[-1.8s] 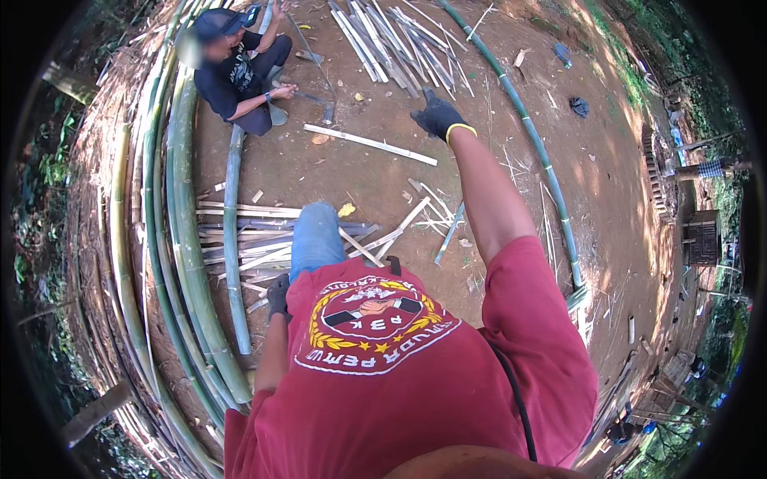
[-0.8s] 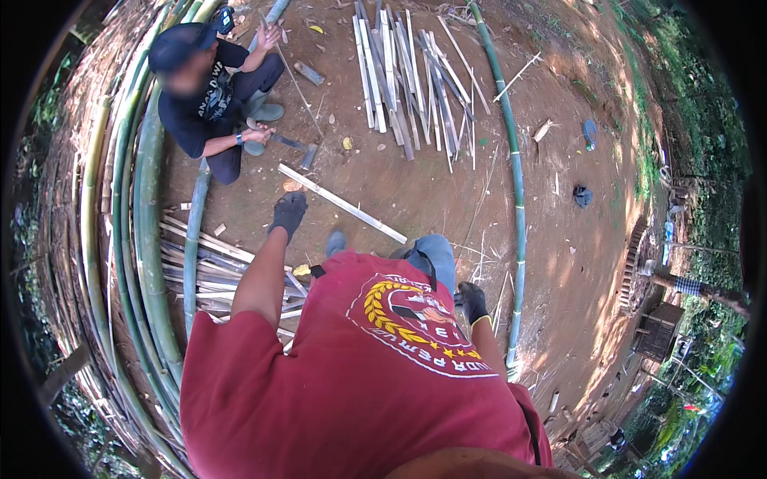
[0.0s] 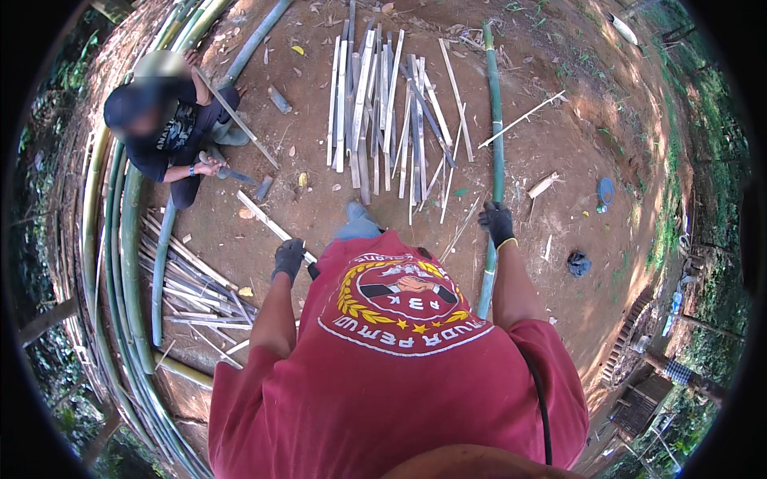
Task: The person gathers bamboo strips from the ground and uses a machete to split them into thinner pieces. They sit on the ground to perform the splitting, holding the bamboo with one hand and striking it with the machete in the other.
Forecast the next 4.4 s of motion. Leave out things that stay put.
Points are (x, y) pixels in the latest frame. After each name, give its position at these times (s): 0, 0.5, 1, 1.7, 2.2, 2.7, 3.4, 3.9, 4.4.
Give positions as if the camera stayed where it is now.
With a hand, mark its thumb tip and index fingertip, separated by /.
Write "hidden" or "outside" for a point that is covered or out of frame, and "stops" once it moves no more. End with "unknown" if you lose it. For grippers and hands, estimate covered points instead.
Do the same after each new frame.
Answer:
left hand: (301, 241)/(304, 245) (330, 191)/(331, 192) (383, 280)/(378, 283) (438, 181)/(431, 184) (419, 196)/(415, 200) (371, 218)/(368, 216) (392, 317)/(393, 315) (309, 360)/(313, 357) (247, 343)/(252, 344)
right hand: (485, 204)/(484, 206) (487, 180)/(488, 182) (485, 143)/(483, 143) (476, 236)/(453, 219) (443, 238)/(425, 226) (363, 244)/(344, 238) (332, 203)/(330, 196) (276, 218)/(281, 216) (230, 248)/(234, 241)

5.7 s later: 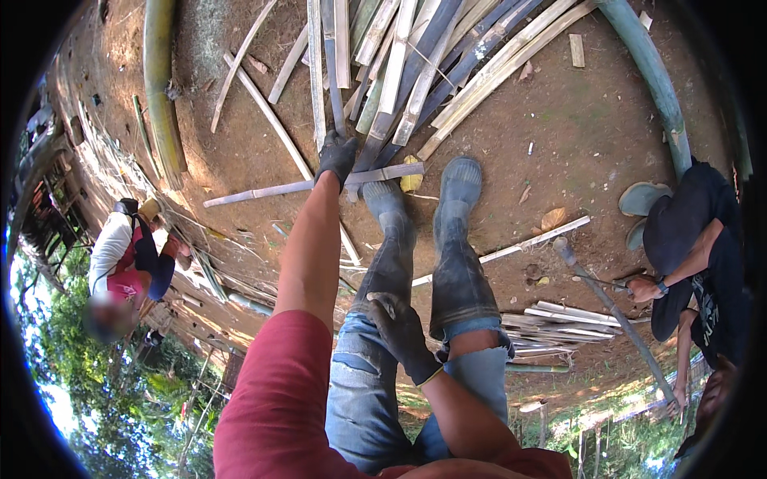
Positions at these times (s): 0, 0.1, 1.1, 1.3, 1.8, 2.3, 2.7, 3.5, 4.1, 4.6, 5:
bundle of bamboo strips: (332, 72) (330, 78) (203, 121) (223, 137) (347, 110) (344, 108) (320, 92) (363, 107) (140, 250) (209, 448) (217, 379)
thin pale bamboo strip: (306, 186) (306, 186) (289, 207) (299, 236) (308, 225) (313, 220) (308, 223) (284, 272) (175, 288) (194, 352) (243, 341)
left hand: (350, 141)/(334, 134) (350, 145)/(336, 138) (241, 150)/(249, 157) (280, 180)/(277, 187) (379, 151)/(364, 145) (381, 166)/(375, 163) (350, 165)/(343, 165) (348, 229)/(340, 236) (208, 348)/(199, 353) (272, 432)/(266, 438) (307, 419)/(299, 410)
right hand: (375, 307)/(377, 301) (373, 308)/(376, 301) (371, 304)/(369, 298) (396, 274)/(394, 267) (399, 230)/(408, 219) (408, 223)/(417, 218) (395, 222)/(400, 213) (390, 231)/(390, 222) (435, 294)/(431, 283) (273, 312)/(267, 291) (272, 348)/(269, 335)

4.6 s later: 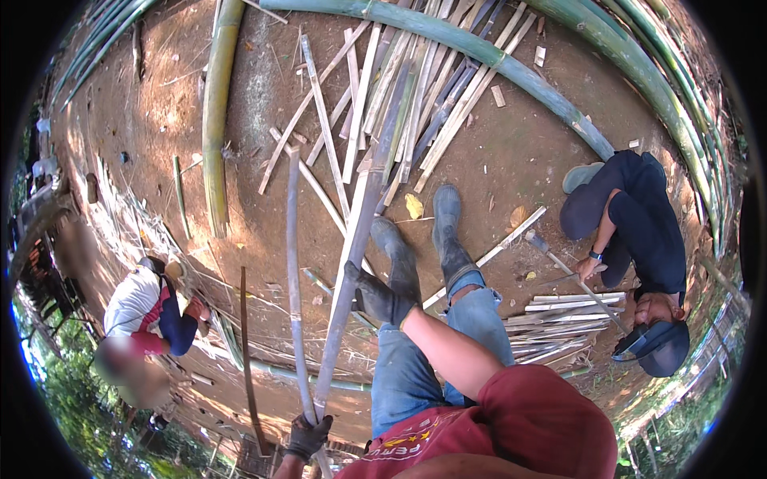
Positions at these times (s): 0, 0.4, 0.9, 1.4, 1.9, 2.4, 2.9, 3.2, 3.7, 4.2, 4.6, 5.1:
bundle of bamboo strips: (336, 299) (346, 289) (294, 255) (305, 230) (356, 207) (284, 269) (287, 242) (278, 238) (262, 248) (265, 294) (304, 313) (272, 312)
thin pale bamboo strip: (247, 359) (288, 363) (310, 316) (322, 270) (255, 306) (276, 279) stops
long dark bamboo strip: hidden hidden hidden hidden hidden (394, 174) (394, 174) (392, 185) (354, 230) (324, 254) (298, 271) hidden
flat grey bamboo strip: hidden hidden hidden hidden hidden (347, 176) (347, 176) (347, 176) (347, 176) (347, 176) (347, 176) (357, 198)
left hand: (331, 419)/(325, 428) (357, 418)/(347, 415) (355, 358)/(345, 340) (284, 272)/(288, 268) (299, 367)/(283, 379) (332, 327)/(324, 316) (258, 216)/(258, 212) (276, 225)/(269, 221) (275, 275)/(279, 273) (276, 339)/(279, 336) (326, 367)/(322, 366) (344, 377)/(332, 372)
right hand: (349, 268)/(337, 267) (336, 322)/(329, 318) (282, 293)/(281, 287) (303, 275)/(302, 264) (339, 262)/(336, 260) (301, 298)/(301, 279) (386, 222)/(398, 216) (377, 204)/(386, 207) (307, 295)/(310, 297) (300, 379)/(306, 379) (344, 369)/(347, 366) (353, 215)/(368, 202)

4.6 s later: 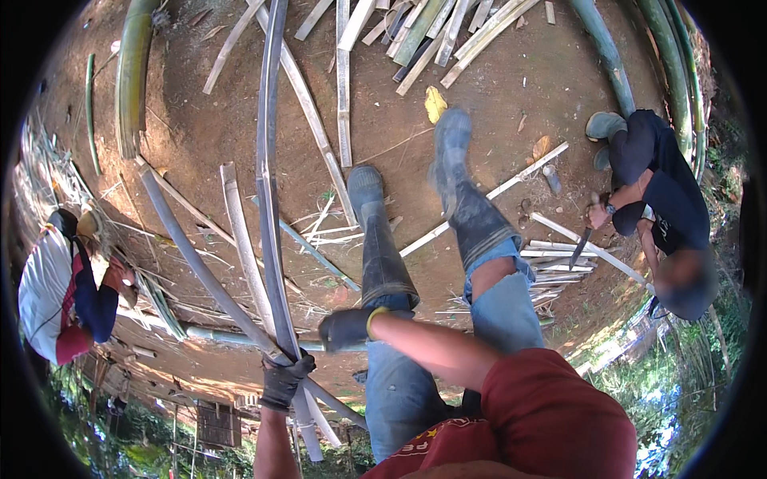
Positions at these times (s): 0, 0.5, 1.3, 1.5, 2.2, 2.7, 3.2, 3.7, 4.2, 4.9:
bundle of bamboo strips: (261, 269) (208, 273) (243, 282) (270, 283) (296, 339) (324, 368) (319, 342) (283, 318) (212, 215) (165, 147)
flat grey bamboo strip: (344, 78) (343, 90) (290, 191) (238, 241) (299, 361) hidden hidden hidden hidden hidden
cream bamboo strip: hidden hidden hidden outside outside outside outside outside outside (335, 52)
left hand: (311, 357)/(302, 355) (343, 370)/(320, 362) (336, 359)/(316, 348) (320, 354)/(310, 342) (333, 426)/(337, 425) (345, 461)/(356, 449) (335, 390)/(340, 385) (339, 434)/(327, 425) (287, 361)/(285, 367) (187, 293)/(184, 294)
right hand: (332, 350)/(332, 343) (335, 112)/(360, 96) (332, 271)/(333, 274) (337, 353)/(341, 347) (307, 326)/(294, 325) (315, 386)/(321, 376) (307, 366)/(335, 336) (346, 19)/(350, 29) outside/(377, 4) (265, 215)/(274, 224)

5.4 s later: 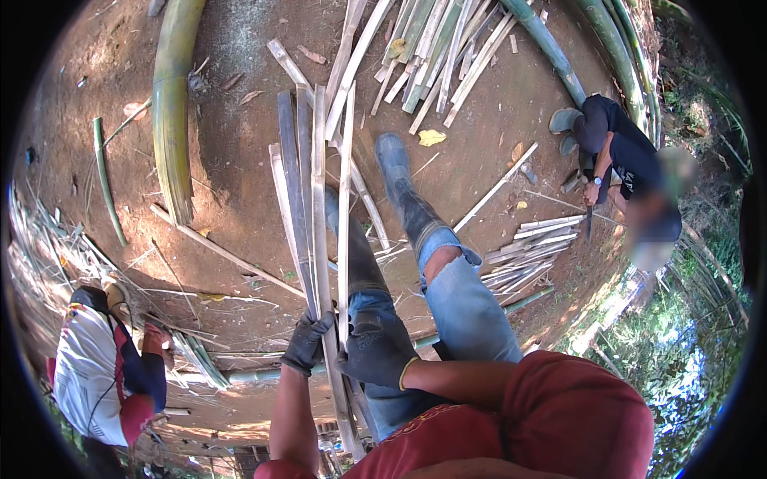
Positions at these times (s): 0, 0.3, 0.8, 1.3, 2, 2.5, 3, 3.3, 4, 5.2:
bundle of bamboo strips: (309, 245) (310, 252) (313, 272) (313, 247) (318, 251) (316, 257) (317, 258) (321, 255) (324, 253) (309, 256)
cream bamboo strip: (345, 204) (333, 218) hidden hidden hidden hidden hidden hidden hidden hidden
narrow dark bamboo strip: hidden hidden hidden hidden (453, 77) (440, 84) (447, 86) (419, 124) hidden (425, 116)
tan bamboo strip: hidden hidden (430, 94) (430, 94) (430, 94) (430, 94) (434, 96) (435, 96) (439, 95) (453, 143)
left hand: (331, 315)/(334, 309) (332, 332)/(331, 319) (351, 372)/(344, 356) (378, 369)/(358, 355) (370, 364)/(356, 353) (369, 365)/(353, 349) (373, 366)/(355, 347) (380, 365)/(361, 348) (384, 364)/(367, 349) (363, 374)/(346, 356)
right hand: (344, 358)/(353, 354) (334, 374)/(345, 371) (420, 168)/(421, 166) (416, 116)/(417, 114) (416, 150)/(420, 151) (396, 144)/(398, 139) (410, 120)/(417, 125) (424, 129)/(433, 134) (417, 129)/(425, 133) (394, 161)/(397, 162)

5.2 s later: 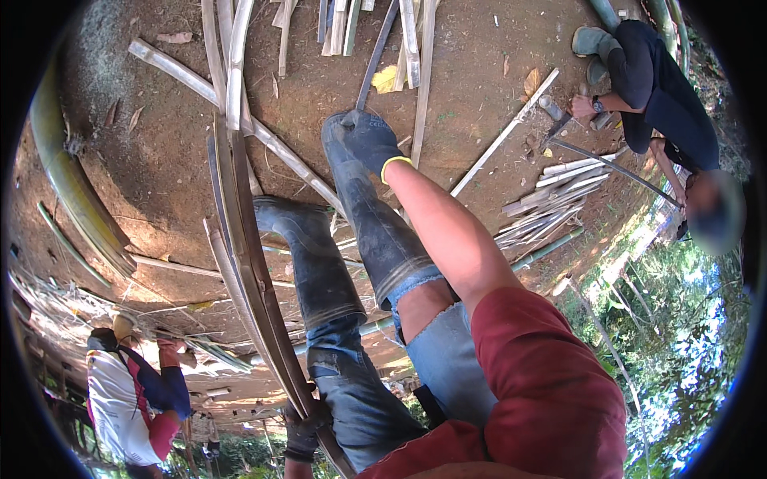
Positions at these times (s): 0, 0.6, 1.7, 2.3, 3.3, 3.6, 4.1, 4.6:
bundle of bamboo strips: (252, 275) (253, 271) (273, 271) (249, 279) (160, 458) hidden hidden hidden
narrow dark bamboo strip: (379, 50) (388, 35) (388, 35) (388, 35) hidden hidden hidden hidden
long blue-grey bamboo strip: hidden hidden (389, 33) (410, 60) hidden hidden hidden hidden
left hand: (323, 413)/(309, 386) (321, 411)/(309, 385) (339, 404)/(330, 389) (315, 410)/(304, 385) outside outside unknown
right hand: (341, 125)/(350, 124) (315, 60)/(319, 42) (369, 74)/(387, 79) (388, 126)/(405, 128) (542, 444)/(556, 425) unknown

